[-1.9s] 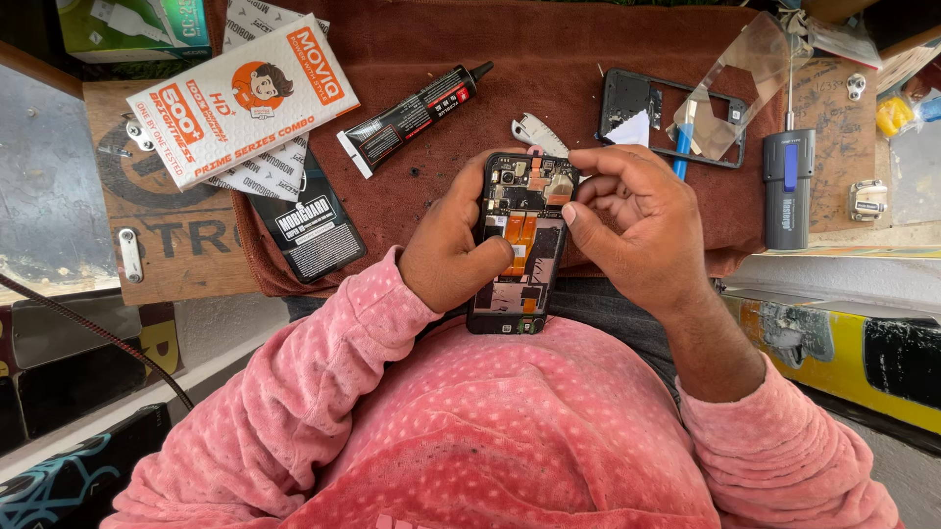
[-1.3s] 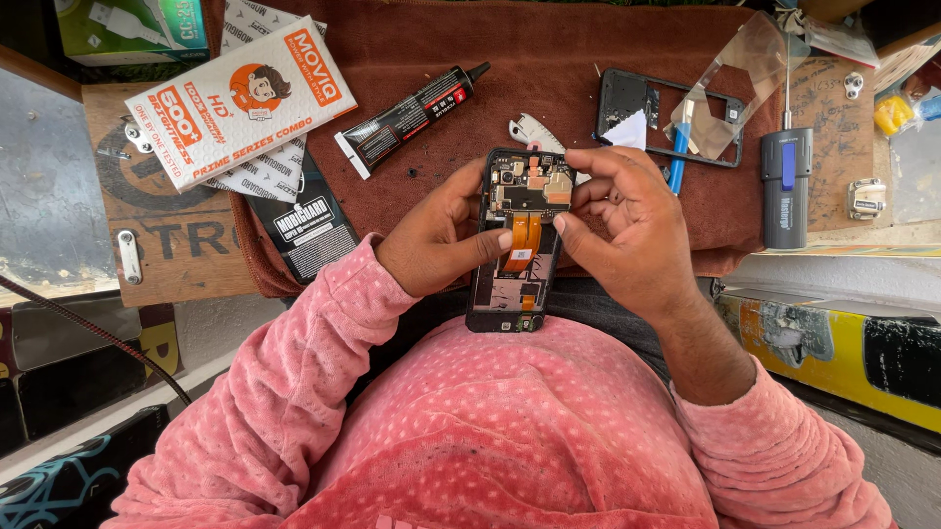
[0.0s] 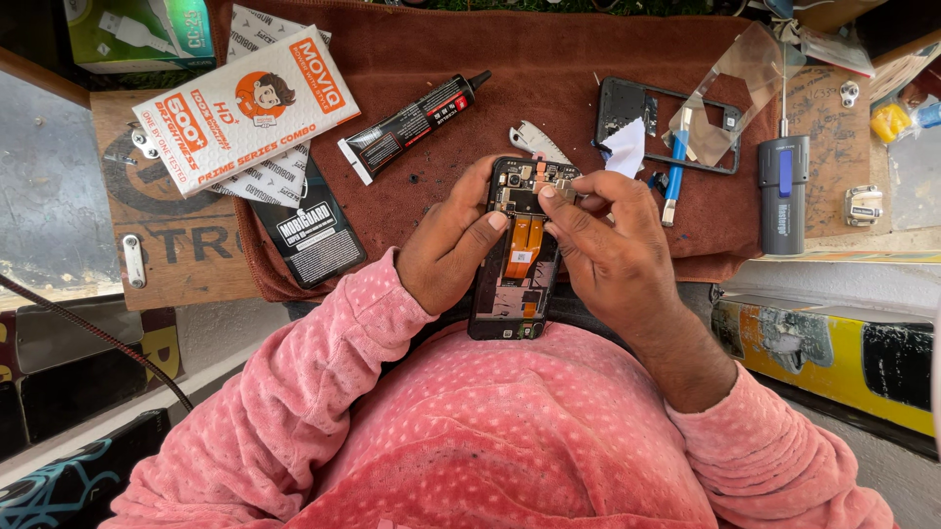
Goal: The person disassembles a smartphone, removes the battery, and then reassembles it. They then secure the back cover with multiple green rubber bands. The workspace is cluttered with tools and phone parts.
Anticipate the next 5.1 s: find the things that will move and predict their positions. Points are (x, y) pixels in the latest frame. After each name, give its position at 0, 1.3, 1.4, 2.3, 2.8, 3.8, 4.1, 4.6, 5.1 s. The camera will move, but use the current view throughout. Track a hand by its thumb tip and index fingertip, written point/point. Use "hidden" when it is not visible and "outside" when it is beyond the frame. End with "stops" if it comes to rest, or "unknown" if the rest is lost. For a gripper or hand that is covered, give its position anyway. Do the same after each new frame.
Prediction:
opened smartphone with MOVIQ screen film: (522, 248) (141, 253) (222, 237) (410, 252) (413, 253) (429, 256) stops
left hand: (500, 218)/(521, 165) outside/(44, 105) (117, 142)/(154, 109) (419, 164)/(433, 167) (426, 168)/(440, 164) (443, 172)/(453, 172) stops
right hand: (551, 226)/(543, 191) (481, 138)/(477, 167) (474, 165)/(485, 188) (534, 19)/outside outside (546, 217)/(558, 165) (548, 228)/(558, 176) (556, 169)/(562, 106) (541, 243)/(544, 195)

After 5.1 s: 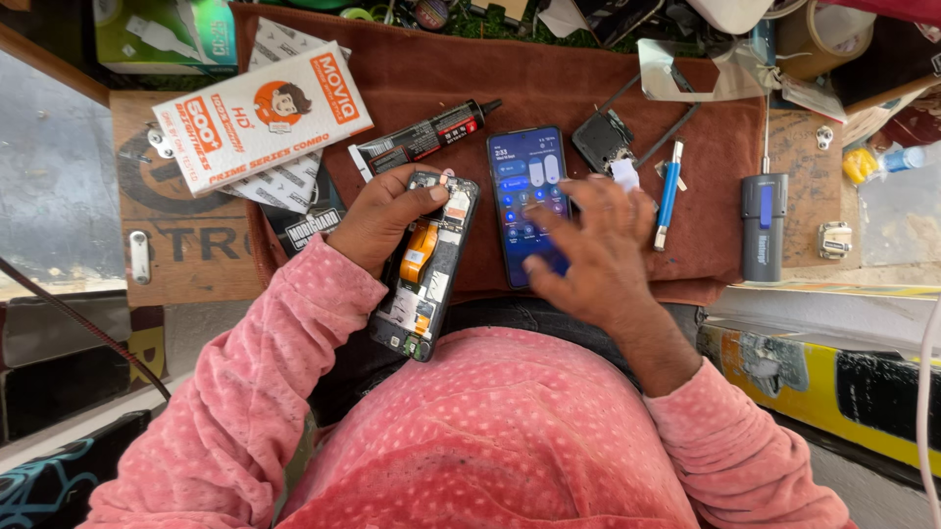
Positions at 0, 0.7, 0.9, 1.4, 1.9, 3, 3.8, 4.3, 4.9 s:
opened smartphone with MOVIQ screen film: (425, 264) (424, 263) (421, 263) (434, 249) (543, 227) (596, 218) (568, 207) (567, 185) (595, 231)
intact black smartphone: (532, 207) (532, 207) (527, 201) (477, 202) (450, 188) stops
left hand: (442, 190)/(450, 192) (440, 184)/(449, 189) (437, 184)/(446, 189) (438, 183)/(436, 166) (584, 149)/(566, 119) (636, 168)/(621, 134) (608, 140)/(588, 114) (591, 112)/(563, 96) (628, 148)/(611, 132)
right hand: (532, 260)/(536, 214) (524, 255)/(590, 179) (503, 288)/(567, 183) (487, 273)/(515, 182) (617, 219)/(601, 213) (637, 212)/(634, 215) (598, 271)/(600, 279) (578, 301)/(587, 317) (598, 290)/(601, 222)

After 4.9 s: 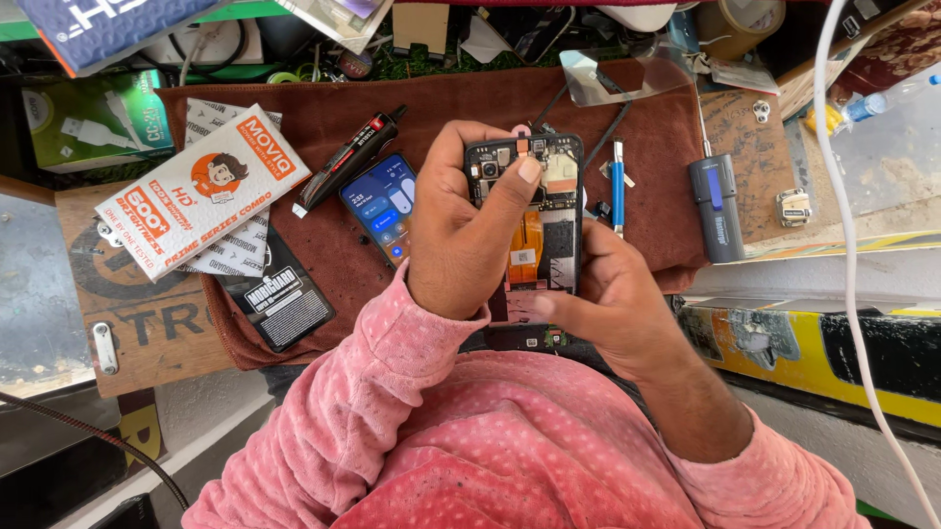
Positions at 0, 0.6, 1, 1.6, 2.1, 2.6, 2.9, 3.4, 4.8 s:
opened smartphone with MOVIQ screen film: (525, 242) (540, 246) (549, 264) (551, 275) (545, 261) (563, 245) (523, 282) (560, 263) (609, 266)
yellow and white phone battery: hidden hidden hidden hidden hidden hidden hidden outside (450, 367)
left hand: (531, 163)/(516, 150) (548, 170)/(534, 160) (571, 190)/(556, 177) (578, 201)/(566, 189) (568, 193)/(554, 179) (572, 202)/(556, 183) (544, 224)/(527, 199) unknown
right hand: (540, 297)/(538, 232) (536, 282)/(528, 248) (541, 272)/(533, 241) (550, 263)/(545, 237) (531, 289)/(528, 246) (552, 256)/(553, 214) (564, 224)/(540, 205) (599, 199)/(582, 196) (661, 204)/(638, 180)

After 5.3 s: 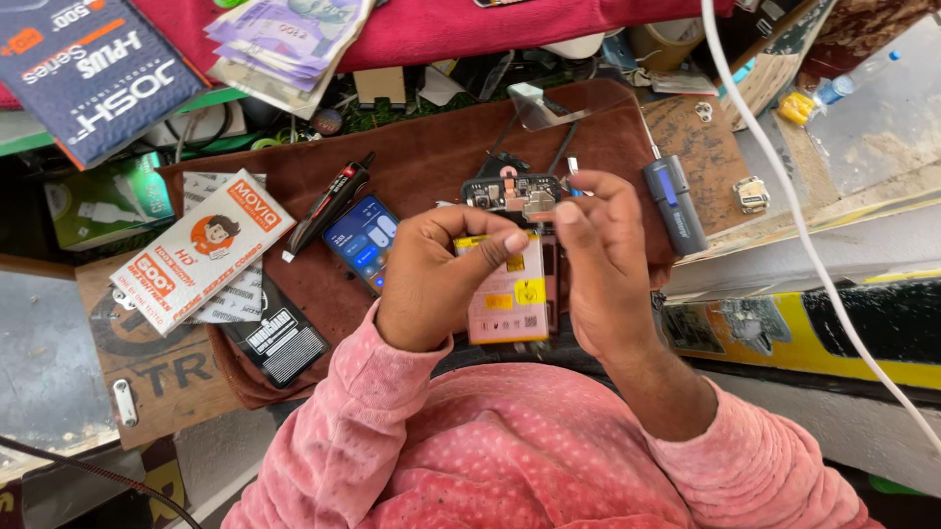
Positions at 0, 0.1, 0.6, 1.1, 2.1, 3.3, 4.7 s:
opened smartphone with MOVIQ screen film: (510, 250) (495, 247) (495, 247) (522, 233) (533, 253) (511, 263) (523, 270)
yellow and white phone battery: (506, 287) (494, 274) (517, 276) (537, 261) (536, 276) (505, 287) (520, 296)
left hand: (519, 244)/(517, 241) (505, 229)/(505, 227) (500, 222)/(508, 216) (501, 261)/(526, 196) (526, 276)/(536, 214) (518, 241)/(502, 164) (531, 248)/(523, 194)
right hand: (563, 220)/(558, 204) (548, 241)/(556, 228) (533, 267)/(541, 259) (549, 252)/(569, 249) (550, 256)/(548, 251) (555, 246)/(537, 233) (548, 250)/(542, 233)

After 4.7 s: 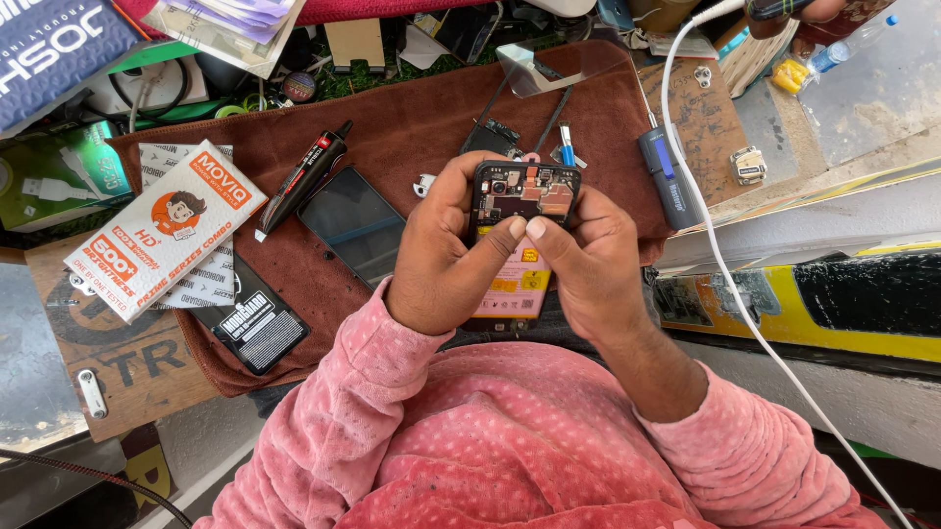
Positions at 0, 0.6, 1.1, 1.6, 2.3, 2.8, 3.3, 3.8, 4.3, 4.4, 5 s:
opened smartphone with MOVIQ screen film: (515, 245) (516, 248) (485, 209) (487, 224) (475, 244) stops
yellow and white phone battery: (512, 273) (512, 278) (505, 232) hidden hidden hidden hidden hidden hidden hidden hidden
left hand: (523, 221)/(514, 162) (509, 228)/(506, 171) (462, 186)/(434, 148) (462, 199)/(475, 146) (477, 207)/(477, 160) (479, 205)/(478, 157) (483, 213)/(479, 160) (479, 211)/(477, 161) stops
right hand: (542, 224)/(534, 205) (528, 228)/(529, 209) (488, 298)/(508, 215) (518, 314)/(510, 236) (531, 242)/(515, 247) (531, 243)/(513, 250) (531, 249)/(511, 251) (528, 248)/(508, 250) stops

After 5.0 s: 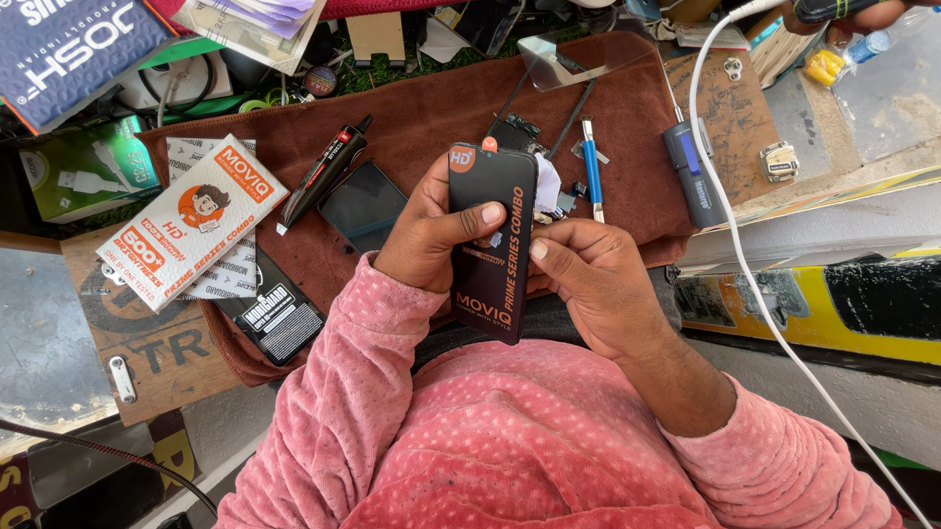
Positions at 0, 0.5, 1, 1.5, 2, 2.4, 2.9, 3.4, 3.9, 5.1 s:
opened smartphone with MOVIQ screen film: (491, 242) (492, 242) (492, 242) (492, 242) (492, 243) (491, 242) (461, 205) (474, 188) (477, 179) (558, 250)
left hand: (499, 205)/(497, 162) (500, 205)/(496, 164) (498, 205)/(496, 158) (498, 206)/(496, 160) (499, 208)/(497, 162) (498, 208)/(495, 161) (422, 155)/(429, 131) (406, 145)/(465, 128) (448, 154)/(458, 129) (550, 243)/(568, 197)
right hand: (543, 243)/(525, 246) (544, 245)/(523, 246) (544, 244)/(527, 245) (543, 245)/(526, 246) (545, 245)/(526, 248) (544, 244)/(526, 247) (506, 308)/(516, 205) (519, 286)/(528, 197) (532, 269)/(539, 191) (599, 206)/(607, 174)

